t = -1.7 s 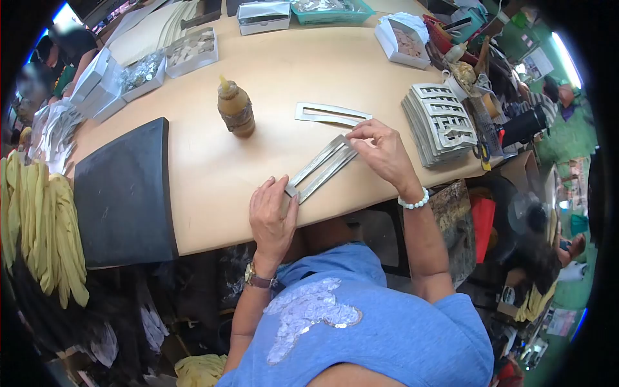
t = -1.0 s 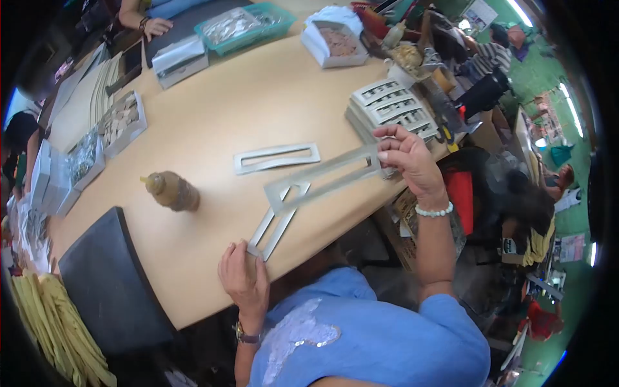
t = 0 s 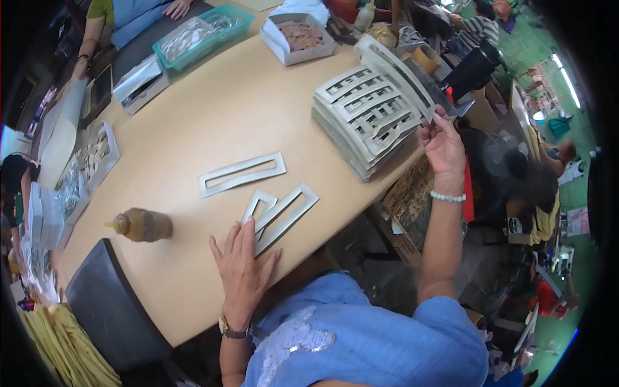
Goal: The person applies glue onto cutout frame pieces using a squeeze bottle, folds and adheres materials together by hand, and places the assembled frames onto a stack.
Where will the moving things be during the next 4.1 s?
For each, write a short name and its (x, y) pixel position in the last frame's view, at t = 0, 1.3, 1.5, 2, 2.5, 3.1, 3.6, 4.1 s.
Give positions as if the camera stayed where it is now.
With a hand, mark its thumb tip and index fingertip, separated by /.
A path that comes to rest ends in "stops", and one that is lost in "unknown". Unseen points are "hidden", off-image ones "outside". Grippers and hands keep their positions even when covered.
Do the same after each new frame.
brown glue squeeze bottle with yellow nozzle: (144, 225) (144, 225) (144, 225) (144, 225) (140, 230) (128, 226) (106, 238) (195, 163)
silver slotted cutout frame: (242, 173) (242, 173) (242, 173) (232, 175) (233, 247) stops
silver slotted cutout frame: (254, 213) (234, 231) (233, 235) hidden hidden hidden hidden hidden
silver slotted cutout frame: (281, 220) (249, 236) (246, 240) (236, 244) (232, 271) (233, 271) hidden hidden
left hand: (273, 254)/(249, 219) (239, 267)/(211, 250) (242, 267)/(215, 251) (244, 269)/(210, 252) (248, 290)/(195, 274) (235, 286)/(199, 271) (234, 291)/(198, 278) (235, 288)/(203, 275)
right hand: (436, 116)/(436, 105) (428, 115)/(430, 102) (330, 147)/(332, 122) (247, 185)/(231, 155) (225, 249)/(193, 193) (147, 253)/(140, 204) (109, 256)/(111, 218) (214, 148)/(198, 157)

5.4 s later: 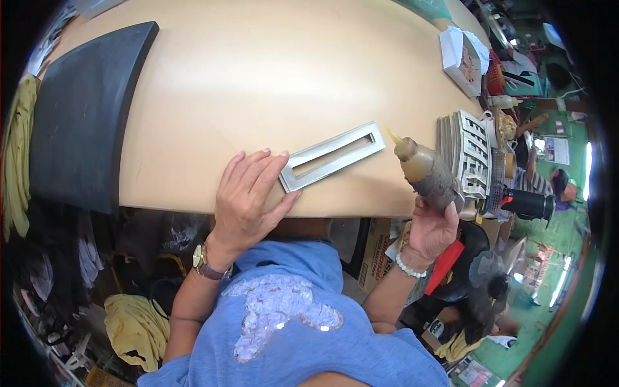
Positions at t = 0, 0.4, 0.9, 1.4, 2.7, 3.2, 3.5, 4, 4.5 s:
right hand: (458, 204)/(455, 178) (451, 190)/(446, 169) (442, 188)/(458, 171) (438, 183)/(460, 170) (441, 188)/(468, 171) (442, 186)/(466, 173) (440, 184)/(465, 174) (440, 188)/(468, 170) (442, 187)/(466, 176)

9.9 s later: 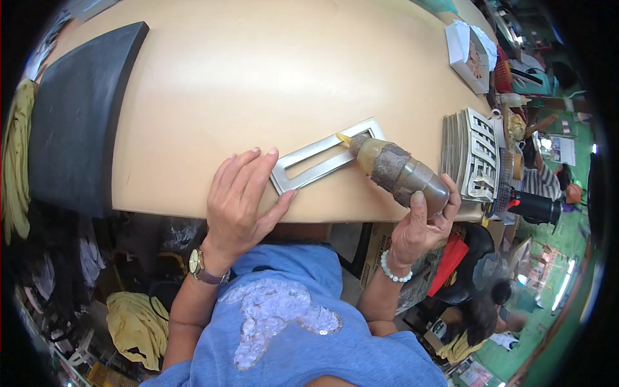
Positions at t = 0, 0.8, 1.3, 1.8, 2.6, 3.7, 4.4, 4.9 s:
brown glue squeeze bottle with yellow nozzle: (399, 173) (368, 184) (349, 195) (421, 188) (416, 193) (437, 193) (426, 180) (427, 180)
left hand: (283, 190)/(273, 153) (284, 190)/(272, 150) (283, 190)/(262, 139) (285, 192)/(267, 147) (282, 189)/(273, 153) stops
right hand: (414, 193)/(444, 176) (386, 204)/(420, 180) (379, 211)/(404, 180) (441, 215)/(459, 198) (421, 218)/(458, 204) (451, 224)/(482, 203) (443, 200)/(462, 189) (443, 198)/(463, 188)

